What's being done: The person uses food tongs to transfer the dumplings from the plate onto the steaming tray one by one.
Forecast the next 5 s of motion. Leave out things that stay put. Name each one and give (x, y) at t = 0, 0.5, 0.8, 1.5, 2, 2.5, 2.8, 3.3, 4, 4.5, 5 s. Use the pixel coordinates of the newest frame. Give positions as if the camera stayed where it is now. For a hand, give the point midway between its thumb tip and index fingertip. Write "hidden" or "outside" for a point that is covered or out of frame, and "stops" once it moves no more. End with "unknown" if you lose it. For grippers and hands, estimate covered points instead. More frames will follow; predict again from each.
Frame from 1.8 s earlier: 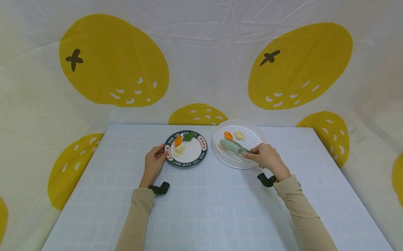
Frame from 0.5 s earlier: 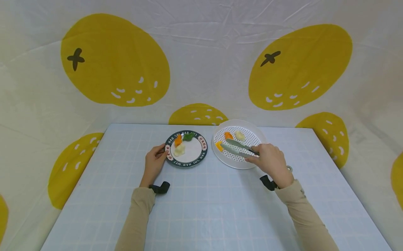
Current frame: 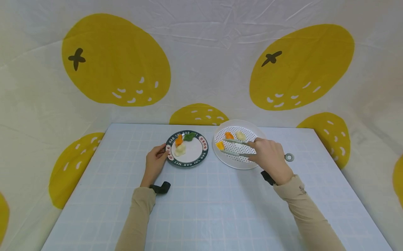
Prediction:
pale green food tongs: (248, 149) (242, 144) (239, 143) (249, 149) (255, 154) (262, 151) (256, 149) (254, 151) (247, 150) (249, 148) (243, 141)
yellow dumpling: (220, 146) (220, 146) (220, 146) (223, 148) (226, 152) (227, 152) (227, 152) (226, 151) (223, 142) stops
right hand: (249, 153) (245, 146) (243, 145) (250, 152) (256, 158) (264, 154) (259, 152) (255, 153) (248, 153) (250, 151) (244, 143)

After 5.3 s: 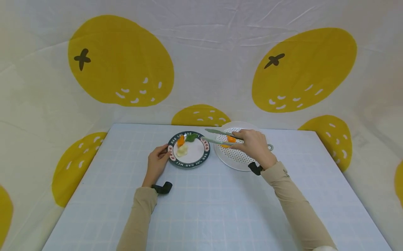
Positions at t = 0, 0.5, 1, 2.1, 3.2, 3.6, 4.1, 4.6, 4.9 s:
pale green food tongs: (231, 139) (212, 135) (211, 136) (228, 131) (274, 146) (275, 151) stops
green dumpling: (191, 138) (191, 138) (192, 136) (204, 126) (248, 136) (251, 142) (251, 145) stops
right hand: (231, 141) (213, 136) (212, 139) (229, 134) (279, 149) (280, 155) stops

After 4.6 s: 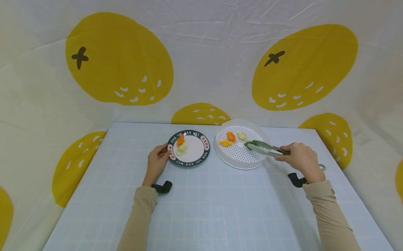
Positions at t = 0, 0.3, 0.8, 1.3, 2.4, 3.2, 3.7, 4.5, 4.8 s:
pale green food tongs: (277, 151) (278, 149) (271, 143) (259, 140) (215, 144) (196, 148) (192, 146) stops
right hand: (279, 155) (280, 153) (274, 146) (262, 142) (215, 147) (196, 155) (193, 153) (193, 150) (194, 150)

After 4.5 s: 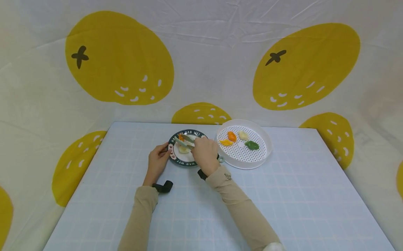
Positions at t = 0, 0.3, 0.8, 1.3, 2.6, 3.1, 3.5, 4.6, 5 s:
pale green food tongs: (193, 145) (194, 145) (197, 141) (203, 140) (250, 144) (257, 155) (256, 161) (253, 154) (242, 153)
orange dumpling: (181, 138) (180, 138) (180, 132) (186, 129) (230, 130) (234, 148) (235, 154) stops
right hand: (193, 150) (195, 149) (195, 147) (204, 145) (251, 148) (259, 160) (257, 165) (253, 159) (240, 156)

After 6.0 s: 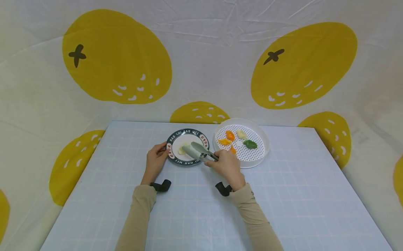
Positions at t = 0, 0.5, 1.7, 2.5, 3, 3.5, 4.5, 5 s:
pale green food tongs: (208, 156) (204, 157) (195, 157) (198, 155) (212, 150) (228, 147) (260, 147) (270, 154)
white dumpling: (183, 149) (183, 149) (176, 148) (180, 144) (191, 138) (207, 131) (239, 131) (247, 142)
right hand: (208, 165) (205, 166) (194, 162) (199, 157) (211, 153) (228, 149) (262, 150) (272, 158)

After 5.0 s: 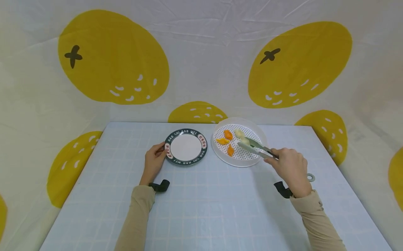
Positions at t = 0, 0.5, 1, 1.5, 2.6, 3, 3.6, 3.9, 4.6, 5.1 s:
pale green food tongs: (268, 153) (266, 155) (265, 155) (264, 155) (264, 154) (265, 154) (265, 153) (262, 149) (234, 151) (212, 161)
white dumpling: (244, 142) (243, 148) (243, 149) stops
right hand: (269, 157) (267, 161) (267, 163) (266, 162) (267, 160) (268, 159) (268, 158) (267, 154) (233, 153) (209, 165)

